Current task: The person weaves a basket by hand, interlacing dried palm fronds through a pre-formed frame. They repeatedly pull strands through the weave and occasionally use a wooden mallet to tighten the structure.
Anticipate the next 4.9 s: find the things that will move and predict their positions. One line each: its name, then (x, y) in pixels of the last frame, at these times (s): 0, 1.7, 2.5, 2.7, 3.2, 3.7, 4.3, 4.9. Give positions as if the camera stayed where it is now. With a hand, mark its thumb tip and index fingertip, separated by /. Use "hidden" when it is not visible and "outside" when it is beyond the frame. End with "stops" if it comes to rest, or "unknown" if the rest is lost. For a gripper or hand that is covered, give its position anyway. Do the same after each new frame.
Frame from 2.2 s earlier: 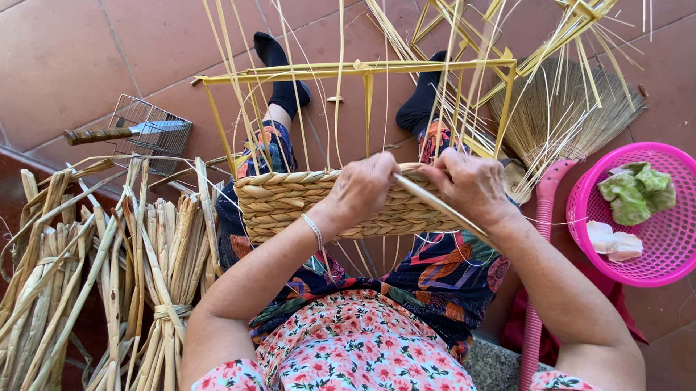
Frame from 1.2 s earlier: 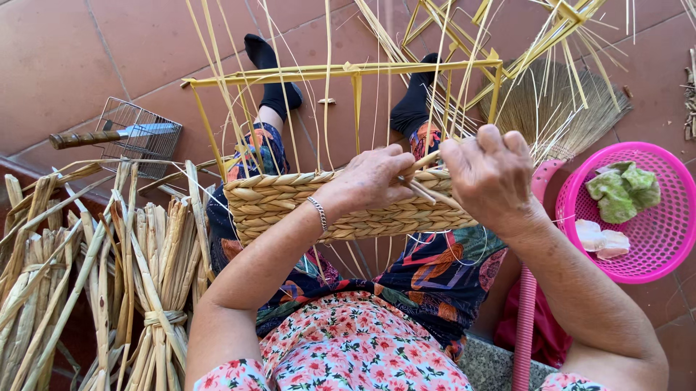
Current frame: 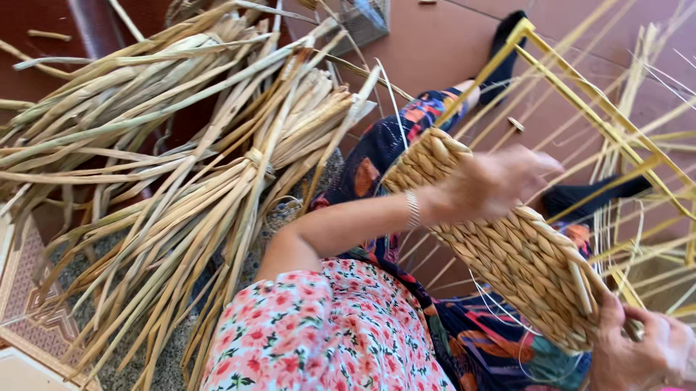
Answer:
woven basket on a yellow frame: (506, 234) (568, 252) (575, 256) (560, 253) (565, 252) (553, 246) (554, 247) (570, 257)
long dried palm strand: hidden outside outside outside outside outside outside (690, 348)
left hand: (532, 179)/(559, 155) (542, 255)/(554, 246) (600, 282)/(613, 281) (616, 264)/(626, 254) (626, 280)/(643, 279) (616, 316)/(617, 289) (629, 281)/(631, 272) (502, 269)/(505, 246)
right hand: (612, 313)/(623, 323) outside (618, 286)/(635, 303) (631, 300)/(639, 303) (631, 323)/(639, 331) (640, 299)/(649, 305) (629, 298)/(637, 316) (663, 356)/(669, 367)

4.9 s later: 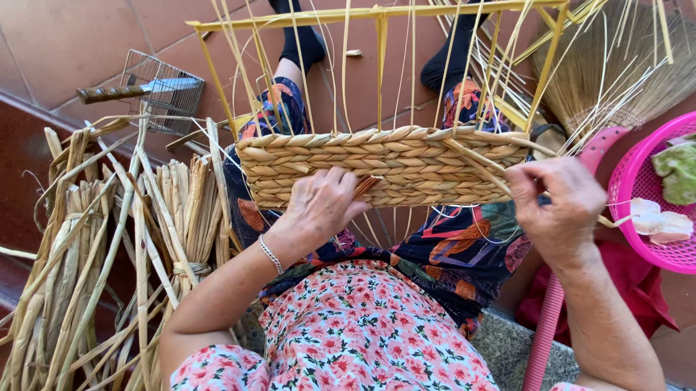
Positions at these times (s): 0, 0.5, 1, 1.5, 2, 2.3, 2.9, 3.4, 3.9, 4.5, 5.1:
long dried palm strand: (517, 142) (456, 187) (625, 240) (617, 170) (631, 165) (620, 164) (593, 203) (559, 188) (582, 198) outside outside
left hand: (366, 201)/(351, 184) (423, 211)/(424, 202) (456, 129)/(454, 115) (447, 156)/(446, 149) (461, 115)/(461, 72) (468, 114)/(478, 96) (499, 146)/(484, 129) (478, 131)/(477, 127) (488, 102)/(496, 73) (492, 148)/(507, 125) (504, 134)/(502, 118)
right hand: (506, 166)/(518, 170) (465, 193)/(450, 180) outside (472, 146)/(485, 139) (492, 156)/(510, 146) (497, 179)/(510, 171) (532, 118)/(536, 111) (505, 128)/(535, 134) (596, 154)/(627, 147) (578, 114)/(580, 101) (530, 126)/(550, 118)

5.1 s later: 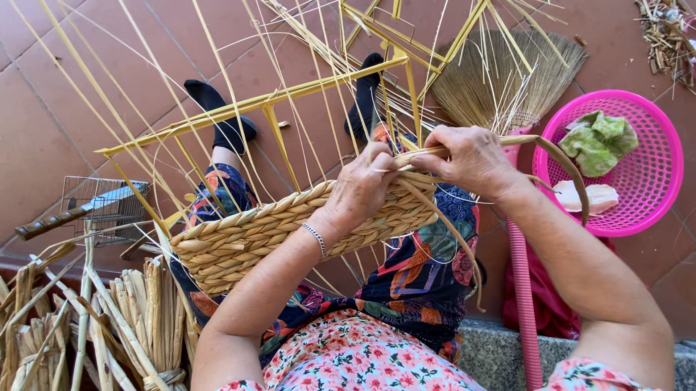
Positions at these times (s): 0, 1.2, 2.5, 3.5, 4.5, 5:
woven basket on a yellow frame: (299, 212) (304, 212) (303, 210) (313, 211) (313, 214) (313, 220)
long dried palm strand: (538, 141) (587, 105) (453, 139) (460, 147) (490, 168) (400, 215)
left hand: (399, 175)/(391, 164) (424, 172)/(415, 160) (435, 142)/(417, 147) (440, 146)/(432, 149) (332, 168)/(336, 160) (443, 190)/(451, 164)
right hand: (418, 163)/(433, 151) (453, 142)/(455, 139) (484, 103)/(462, 117) (487, 104)/(473, 108) (551, 145)/(520, 148) (395, 246)/(402, 226)

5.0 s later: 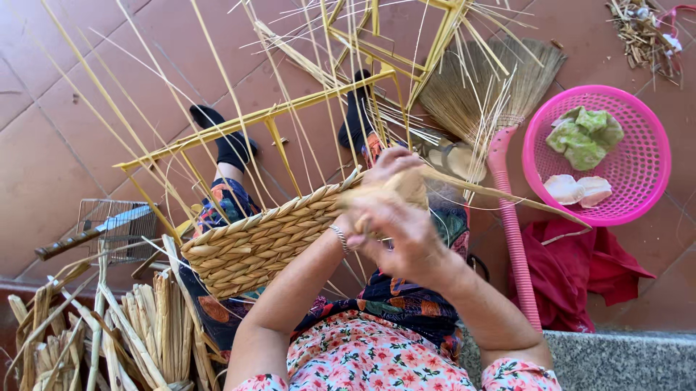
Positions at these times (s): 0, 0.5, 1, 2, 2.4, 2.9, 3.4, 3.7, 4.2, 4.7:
long dried palm strand: (375, 198) (286, 238) (296, 247) (316, 273) (316, 273) (316, 273) (316, 273) (322, 247) (359, 232) (268, 261)
left hand: (421, 179)/(425, 154) (381, 158)/(395, 152) (373, 163)/(389, 162) (388, 163)/(387, 139) (401, 149)/(379, 115) (372, 223)/(373, 221) (167, 259)/(206, 241) (315, 231)/(318, 222) (389, 172)/(385, 167) (342, 173)/(338, 159)
right hand: (372, 226)/(377, 206) (430, 168)/(447, 170) (427, 135)/(432, 130) (407, 127)/(390, 127) (398, 129)/(389, 132) (393, 133)/(408, 122) (403, 170)/(390, 152) (391, 155)/(390, 149) (390, 154)/(386, 145) (384, 165)/(384, 157)

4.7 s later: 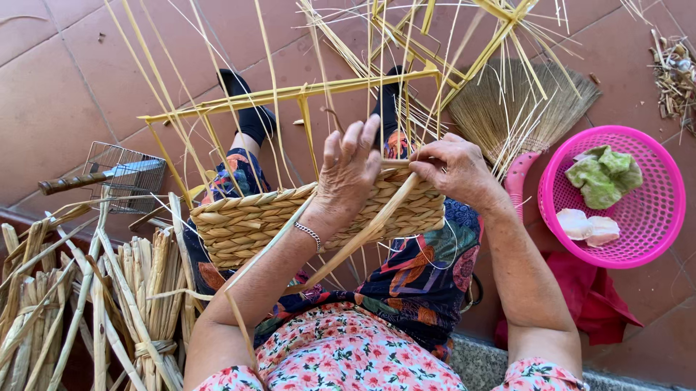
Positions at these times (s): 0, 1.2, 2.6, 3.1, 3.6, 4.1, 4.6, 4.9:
woven basket on a yellow frame: (318, 203) (330, 210) (309, 224) (302, 222) (305, 218) (306, 221) (307, 218) (304, 216)
long dried palm strand: (277, 239) (323, 280) hidden hidden hidden hidden hidden hidden
dried palm strand: hidden (91, 333) (490, 223) (372, 193) (356, 221) (286, 186) (234, 238) (223, 233)
left hand: (371, 165)/(371, 151) (73, 253)/(67, 262) (414, 207)/(412, 192) (359, 195)/(365, 180) (405, 165)/(396, 159) (364, 201)/(367, 176) (315, 209)/(305, 205) (358, 262)/(356, 221)
right hand: (417, 165)/(418, 157) (419, 181)/(415, 180) (424, 198)/(424, 194) (407, 189)/(399, 171) (414, 186)/(412, 175) (399, 195)/(397, 188) (400, 181)/(411, 173) (392, 179)/(389, 172)

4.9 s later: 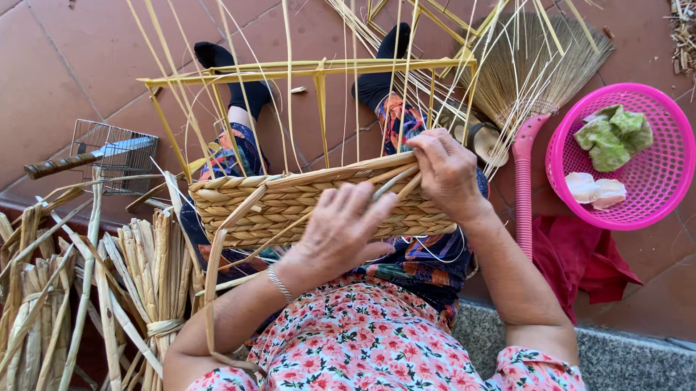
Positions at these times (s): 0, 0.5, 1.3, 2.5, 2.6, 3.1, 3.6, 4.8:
dried palm strand: (239, 212) (233, 208) (297, 213) (257, 221) (266, 220) (242, 230) (280, 138) (249, 223)
left hand: (383, 236)/(380, 193) (357, 183)/(361, 166) (386, 181)/(402, 186) (203, 194)/(198, 191) (230, 196)/(233, 185) (330, 195)/(325, 191) (366, 211)/(377, 193) (327, 197)/(326, 171)
right hand: (414, 147)/(412, 139) (411, 166)/(410, 152) (405, 152)/(406, 141) (387, 151)/(398, 139) (385, 151)/(390, 147) (394, 183)/(385, 161) (396, 164)/(396, 153) (375, 158)/(385, 145)

